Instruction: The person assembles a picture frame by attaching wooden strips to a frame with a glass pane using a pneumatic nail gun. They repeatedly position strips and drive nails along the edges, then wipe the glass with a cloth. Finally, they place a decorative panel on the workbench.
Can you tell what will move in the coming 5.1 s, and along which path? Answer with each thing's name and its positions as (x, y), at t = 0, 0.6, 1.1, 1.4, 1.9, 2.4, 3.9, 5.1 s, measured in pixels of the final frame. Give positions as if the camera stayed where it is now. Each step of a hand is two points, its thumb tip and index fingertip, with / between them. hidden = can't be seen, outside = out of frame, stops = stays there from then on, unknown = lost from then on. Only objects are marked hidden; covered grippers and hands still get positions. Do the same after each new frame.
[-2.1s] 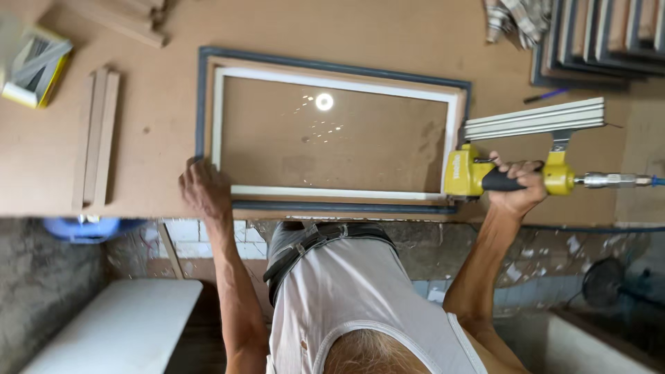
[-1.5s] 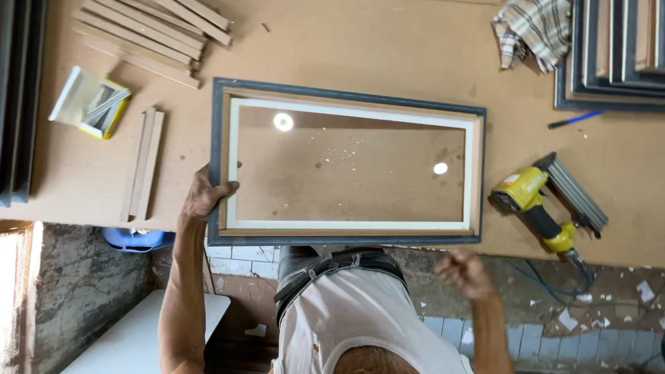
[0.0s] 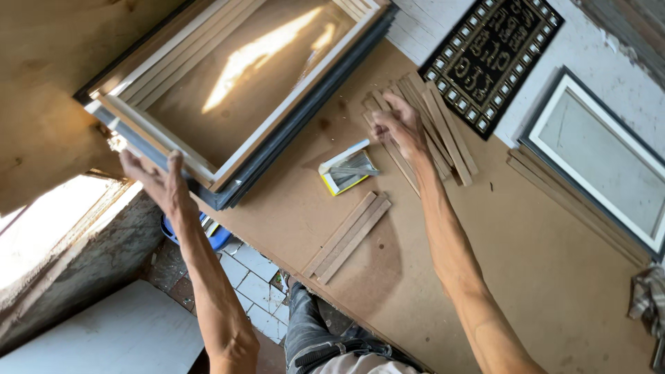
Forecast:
grey picture frame with glass: (605, 161) (605, 161) (605, 161) (593, 176) (646, 205) (469, 312) (496, 329) (496, 329)
long wooden strip: hidden (585, 224) (585, 224) (585, 224) (585, 224) (585, 224) (582, 225) (540, 260)
long wooden strip: hidden (588, 217) (588, 217) (588, 217) (588, 217) (588, 217) (659, 243) outside
long wooden strip: hidden hidden hidden hidden hidden hidden (616, 224) (534, 227)
left hand: (181, 154)/(115, 151) (448, 221)/(449, 208) (521, 138)/(521, 132) (537, 126)/(536, 124) (564, 127)/(535, 126) (362, 253)/(352, 250) (573, 230)/(594, 206) (514, 251)/(519, 244)
right hand: (376, 112)/(383, 92) (593, 281)/(597, 273) outside (657, 239)/outside outside outside outside outside

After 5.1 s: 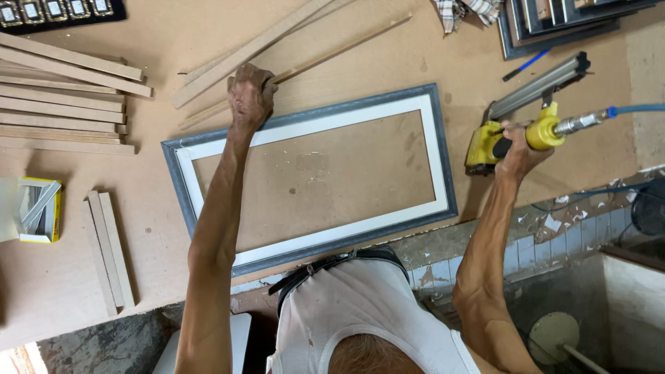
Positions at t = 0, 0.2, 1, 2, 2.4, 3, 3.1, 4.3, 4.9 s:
yellow pneumatic nail gun: (511, 135) (511, 137) (509, 142) (511, 143) (452, 149) (445, 154) (444, 154) (357, 161) (308, 176)
long wooden strip: (296, 71) (300, 78) (319, 123) (311, 125) (304, 129) (302, 132) (301, 131) (311, 118) (307, 127)
left hand: (280, 83)/(275, 72) (283, 87)/(284, 74) (328, 121)/(331, 112) (332, 117)/(340, 113) (334, 122)/(342, 116) (333, 122)/(343, 116) (332, 122)/(342, 116) (293, 123)/(295, 110) (261, 140)/(262, 133)
right hand: (516, 123)/(524, 121) (518, 115)/(526, 117) (519, 125)/(524, 127) (516, 134)/(534, 129) (456, 149)/(462, 148) (446, 155)/(451, 155) (445, 156)/(450, 156) (357, 163)/(361, 153) (315, 176)/(318, 168)

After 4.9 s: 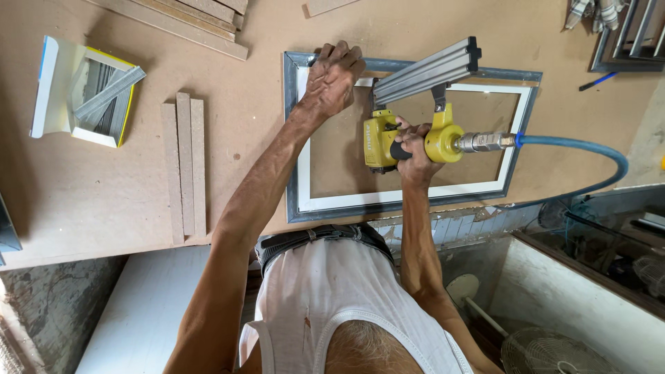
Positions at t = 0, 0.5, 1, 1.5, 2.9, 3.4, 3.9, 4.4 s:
yellow pneumatic nail gun: (410, 135) (417, 136) (420, 119) (409, 104) (376, 72) (359, 61) (363, 69) (354, 123)
long wooden strip: (416, 82) (413, 73) (410, 64) hidden hidden hidden hidden hidden
short wooden strip: hidden hidden (161, 21) (194, 94) (286, 110) (290, 115) stops
left hand: (350, 78)/(355, 71) (348, 76)/(355, 66) (216, 33)/outside (238, 143)/(204, 134) (282, 117)/(273, 101) (288, 117)/(278, 105) (294, 111)/(278, 100) (302, 151)/(283, 152)
right hand: (410, 136)/(420, 130) (416, 142)/(427, 134) (421, 122)/(431, 111) (412, 104)/(419, 93) (381, 87)/(387, 85) (370, 75)/(379, 75) (376, 86)/(382, 81) (369, 135)/(371, 132)

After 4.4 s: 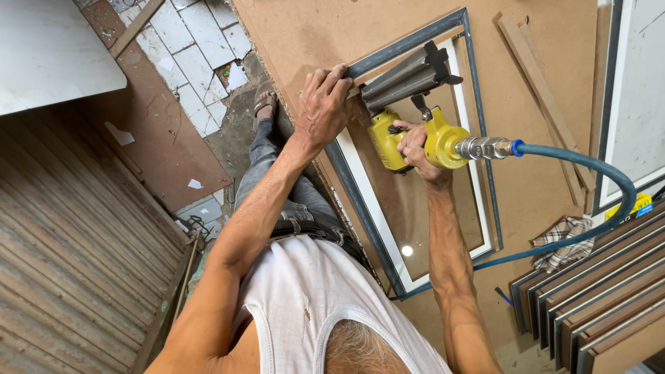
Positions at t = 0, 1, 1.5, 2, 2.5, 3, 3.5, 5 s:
grey picture frame with glass: (407, 161) (419, 164) (415, 74) (576, 249) (416, 179) stops
yellow pneumatic nail gun: (416, 130) (444, 267) (426, 333) (431, 329) (425, 329) (433, 337) stops
long wooden strip: hidden hidden (492, 98) (529, 306) (357, 219) stops
long wooden strip: (545, 104) (545, 104) (545, 104) (545, 104) (545, 104) (554, 119) (507, 124) (443, 146)
short wooden strip: (387, 68) (381, 59) outside (639, 304) (455, 272) stops
left hand: (353, 101)/(348, 80) (359, 59)/(372, 42) outside (614, 250)/(615, 247) (455, 230)/(467, 242) (513, 109)/(531, 100) (498, 105)/(499, 105) (449, 164)/(452, 170)
right hand: (409, 150)/(416, 149) (438, 271)/(451, 270) (432, 333)/(446, 345) (433, 333)/(453, 346) (429, 329)/(445, 339) (440, 336)/(453, 348) (430, 337)/(442, 347) (433, 334)/(443, 343)

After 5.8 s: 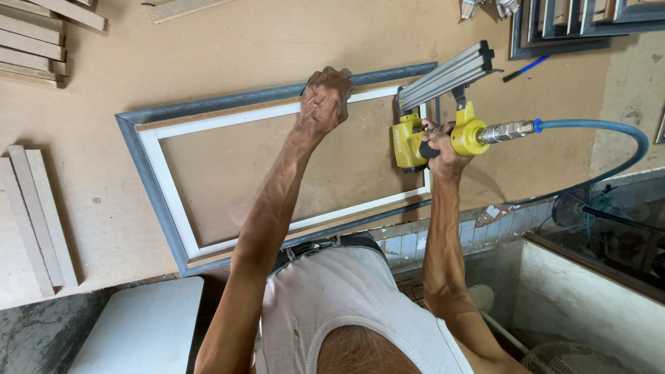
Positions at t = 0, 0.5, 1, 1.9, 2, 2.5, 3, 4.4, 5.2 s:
yellow pneumatic nail gun: (439, 133) (440, 137) (379, 140) (324, 139) (308, 142) (312, 154) (355, 128) (330, 105) (252, 84)
long wooden strip: (281, 104) (281, 106) (279, 102) (285, 98) (274, 99) (274, 103) (246, 102) stops
short wooden strip: (52, 218) (52, 218) (52, 218) (52, 218) (52, 218) (52, 218) (52, 218) (159, 171) (169, 172)
left hand: (343, 92)/(349, 85) (341, 92)/(349, 87) (295, 97)/(299, 92) (226, 100)/(229, 85) (210, 101)/(216, 86) (230, 110)/(233, 96) (154, 130)/(135, 114) (172, 165)/(154, 154) (188, 166)/(163, 155)
right hand: (437, 136)/(446, 130) (440, 142)/(446, 140) (375, 150)/(382, 141) (314, 153)/(319, 143) (297, 153)/(300, 141) (300, 164)/(306, 154) (348, 138)/(354, 125) (328, 127)/(327, 122) (254, 117)/(251, 113)

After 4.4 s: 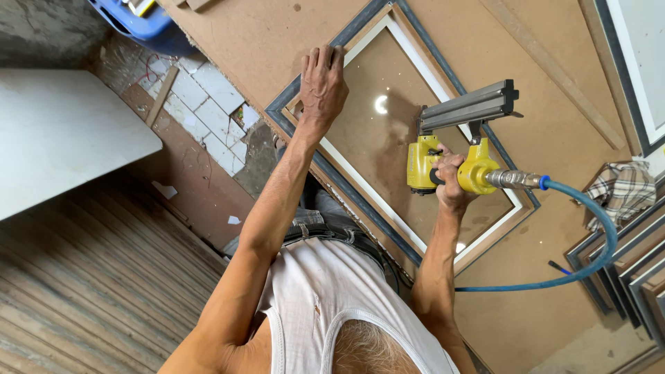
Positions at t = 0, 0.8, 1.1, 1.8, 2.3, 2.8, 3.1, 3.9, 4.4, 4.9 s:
grey picture frame with glass: (403, 140) (403, 140) (403, 140) (403, 140) (403, 140) (403, 140) (407, 139) (413, 167) outside outside
yellow pneumatic nail gun: (452, 158) (441, 91) (436, 83) (435, 89) (398, 114) (404, 124) (452, 213) (481, 296) (481, 296) hidden
long wooden strip: (359, 195) hidden hidden hidden hidden hidden hidden (368, 214) (366, 99) outside
long wooden strip: (452, 99) (452, 99) (452, 99) (452, 99) (452, 99) (452, 99) (463, 106) (474, 126) outside outside
short wooden strip: (492, 237) hidden hidden hidden hidden hidden (494, 237) (499, 262) (606, 16) hidden
short wooden strip: (341, 57) (343, 66) (341, 61) (340, 65) (338, 59) (337, 61) (339, 63) (323, 60) outside outside
left hand: (333, 65)/(339, 45) (340, 78)/(341, 53) (351, 73)/(342, 56) (354, 76)/(343, 55) (323, 97)/(315, 83) (323, 94)/(313, 84) (306, 95)/(305, 91) (314, 78)/(314, 59) outside outside
right hand: (446, 166)/(453, 163) (433, 106)/(439, 102) (426, 98)/(433, 92) (425, 109)/(430, 105) (387, 132)/(394, 133) (396, 145)/(400, 142) (449, 226)/(459, 225) (416, 280)/(393, 274) (463, 109)/(446, 96) outside

